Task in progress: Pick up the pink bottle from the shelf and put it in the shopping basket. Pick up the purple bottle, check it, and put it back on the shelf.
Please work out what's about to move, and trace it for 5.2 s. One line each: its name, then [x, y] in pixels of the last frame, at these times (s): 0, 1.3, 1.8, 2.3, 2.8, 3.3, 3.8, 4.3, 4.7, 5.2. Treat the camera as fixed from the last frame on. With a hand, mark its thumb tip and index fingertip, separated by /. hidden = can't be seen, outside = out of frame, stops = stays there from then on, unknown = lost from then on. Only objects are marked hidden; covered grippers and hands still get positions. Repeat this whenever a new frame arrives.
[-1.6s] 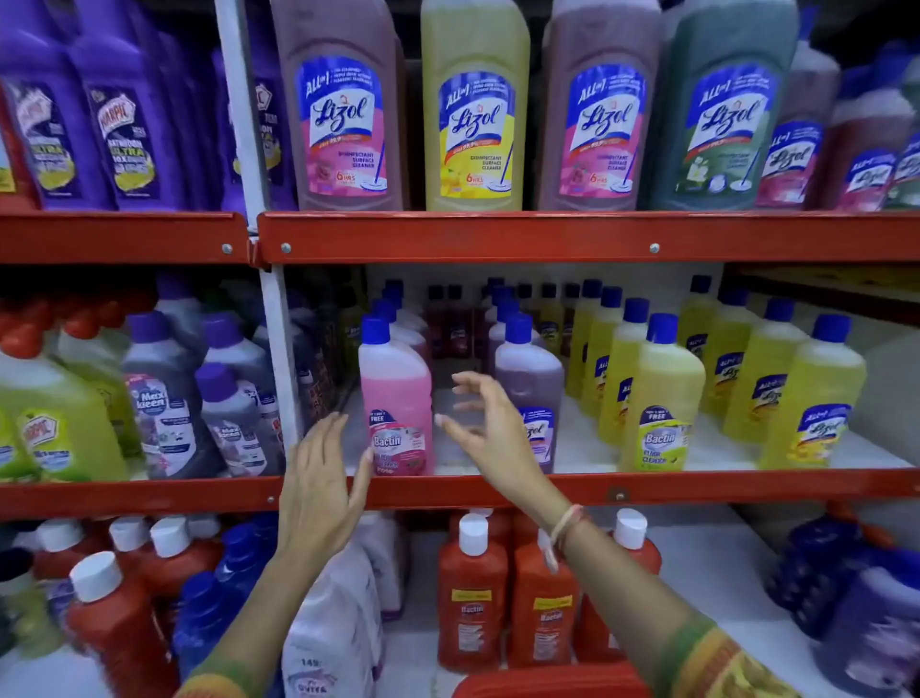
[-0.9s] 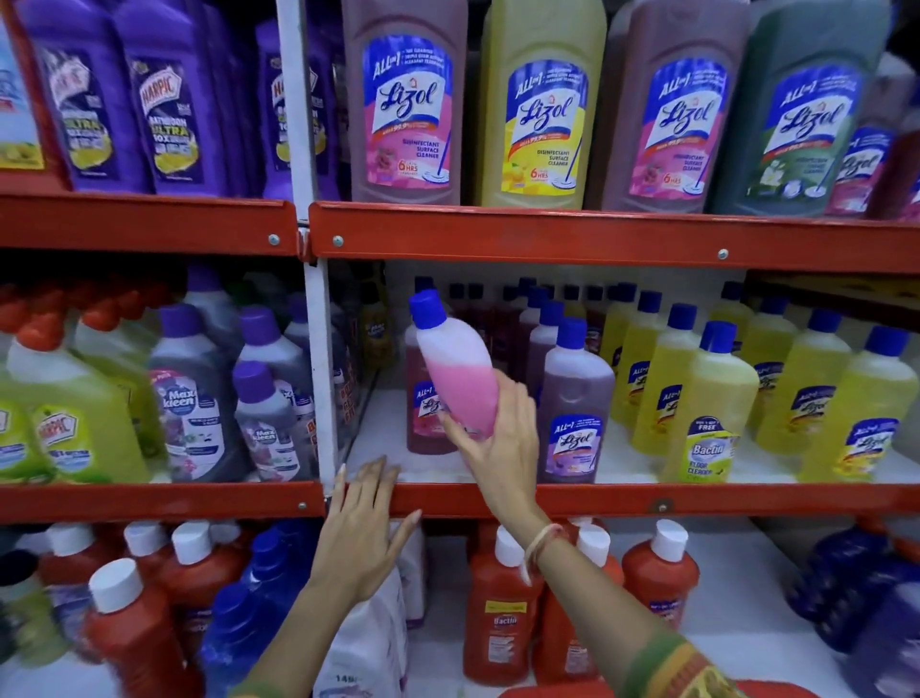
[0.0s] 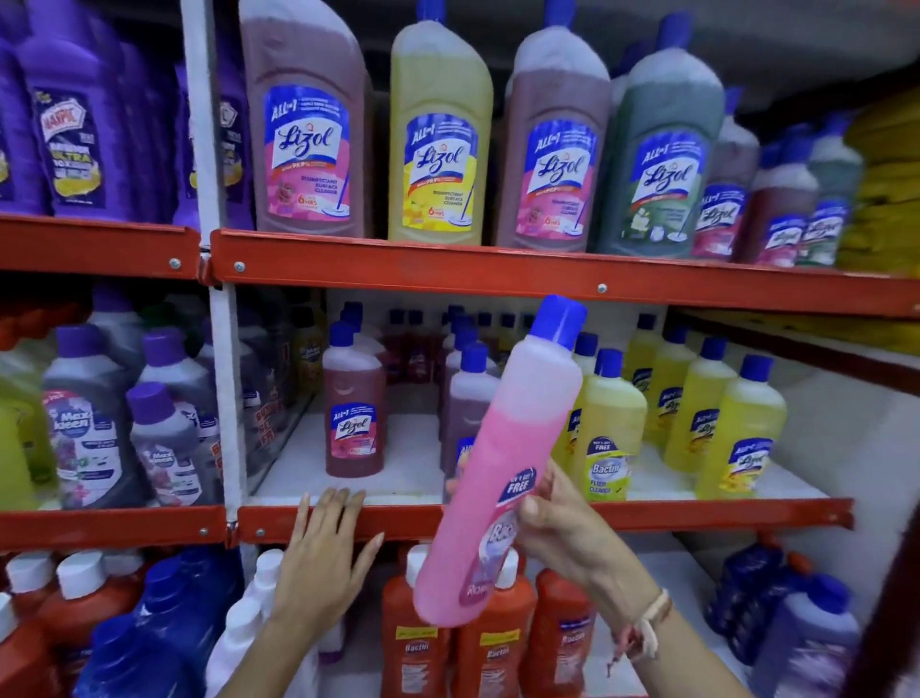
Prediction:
pink Bactin bottle with blue cap: [499, 463] [586, 597] outside outside outside outside hidden hidden hidden hidden
purple Lizol bottle with blue cap: [470, 410] [470, 410] [470, 410] [470, 410] [470, 410] [470, 410] [470, 410] [486, 416] [519, 409] [518, 444]
left hand: [379, 529]/[356, 508] [591, 593]/[572, 525] outside outside outside [447, 614]/[442, 584] [405, 499]/[402, 478] [395, 513]/[403, 493] [402, 516]/[400, 498] [406, 525]/[397, 500]
right hand: [503, 512]/[472, 456] [560, 657]/[550, 584] outside outside outside [511, 613]/[512, 568] [474, 443]/[521, 395] [459, 437]/[498, 425] [502, 443]/[552, 425] [531, 488]/[489, 431]

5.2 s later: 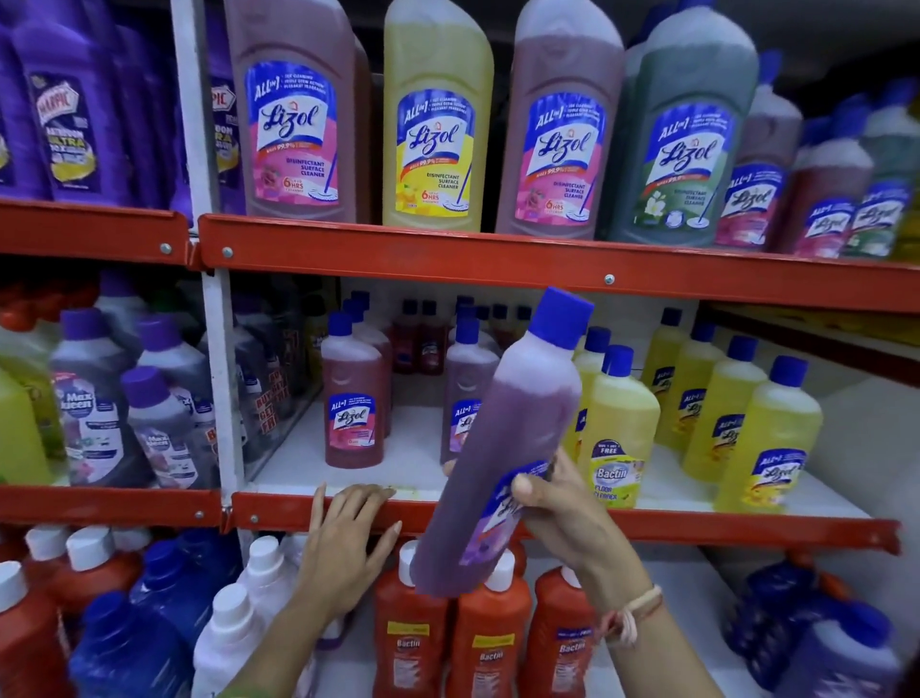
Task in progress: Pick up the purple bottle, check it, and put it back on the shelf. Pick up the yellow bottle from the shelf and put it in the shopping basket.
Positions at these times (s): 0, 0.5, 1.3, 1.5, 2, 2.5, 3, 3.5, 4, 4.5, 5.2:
purple Lizol bottle with blue cap: [500, 446] [502, 471] [481, 413] [480, 421] [473, 423] stops
yellow Bactin bottle with blue cap: [615, 432] [615, 432] [615, 432] [615, 432] [615, 432] [615, 432] [616, 431] [669, 387] [720, 439] [736, 491] [672, 492]
left hand: [396, 521]/[390, 494] [401, 526]/[392, 494] [403, 524]/[396, 491] [403, 525]/[396, 490] [406, 528]/[395, 492] [477, 499]/[470, 471] [583, 519]/[557, 485] [583, 529]/[554, 487] [576, 529]/[550, 500] [586, 532]/[550, 505] [727, 467]/[676, 424]
right hand: [501, 497]/[475, 429] [499, 494]/[446, 455] [465, 432]/[477, 404] [462, 442]/[476, 414] [454, 444]/[472, 424] [548, 447]/[562, 412] [596, 463]/[616, 424] [640, 421]/[706, 393] [724, 474]/[687, 416] [736, 496]/[653, 475] [641, 540]/[638, 488]

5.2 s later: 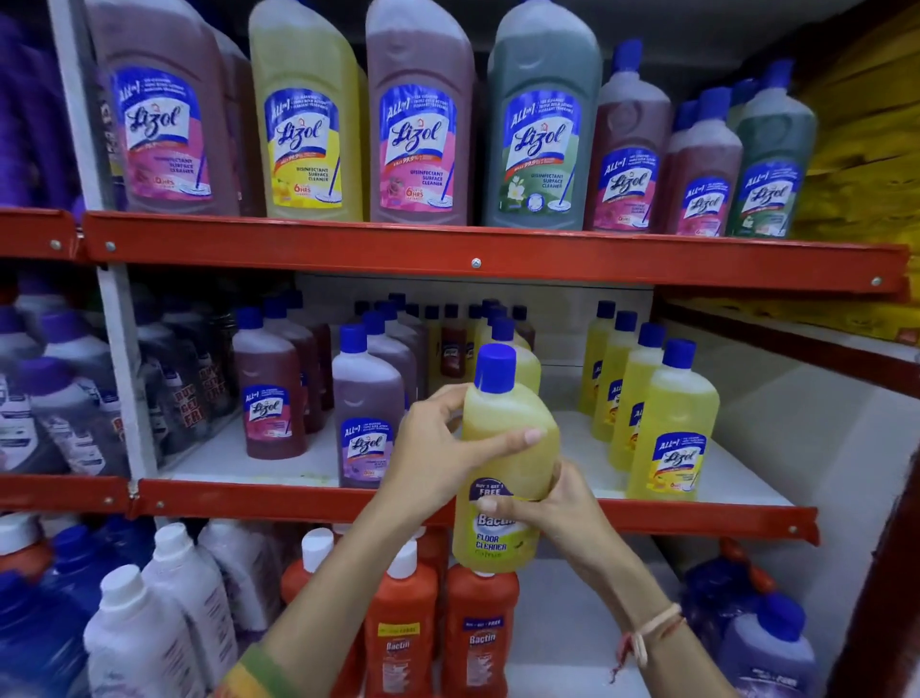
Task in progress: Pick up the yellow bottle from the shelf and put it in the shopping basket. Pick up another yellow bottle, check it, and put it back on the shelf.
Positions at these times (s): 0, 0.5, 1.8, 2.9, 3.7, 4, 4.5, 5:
yellow Bactin bottle with blue cap: [503, 463] [487, 647] outside hidden hidden hidden hidden hidden
yellow Lizol bottle with blue cap: [673, 425] [673, 425] [673, 425] [673, 426] [640, 399] [648, 399] [633, 431] [674, 401]
left hand: [539, 434]/[512, 397] [514, 647]/[496, 591] outside [497, 481]/[487, 455] [503, 505]/[493, 474] [504, 504]/[493, 475] [502, 506]/[490, 482] [504, 512]/[492, 477]
right hand: [477, 512]/[484, 463] outside/[485, 636] outside [651, 433]/[688, 418] [611, 405]/[679, 389] [610, 400]/[666, 377] [647, 421]/[594, 406] [667, 414]/[666, 378]

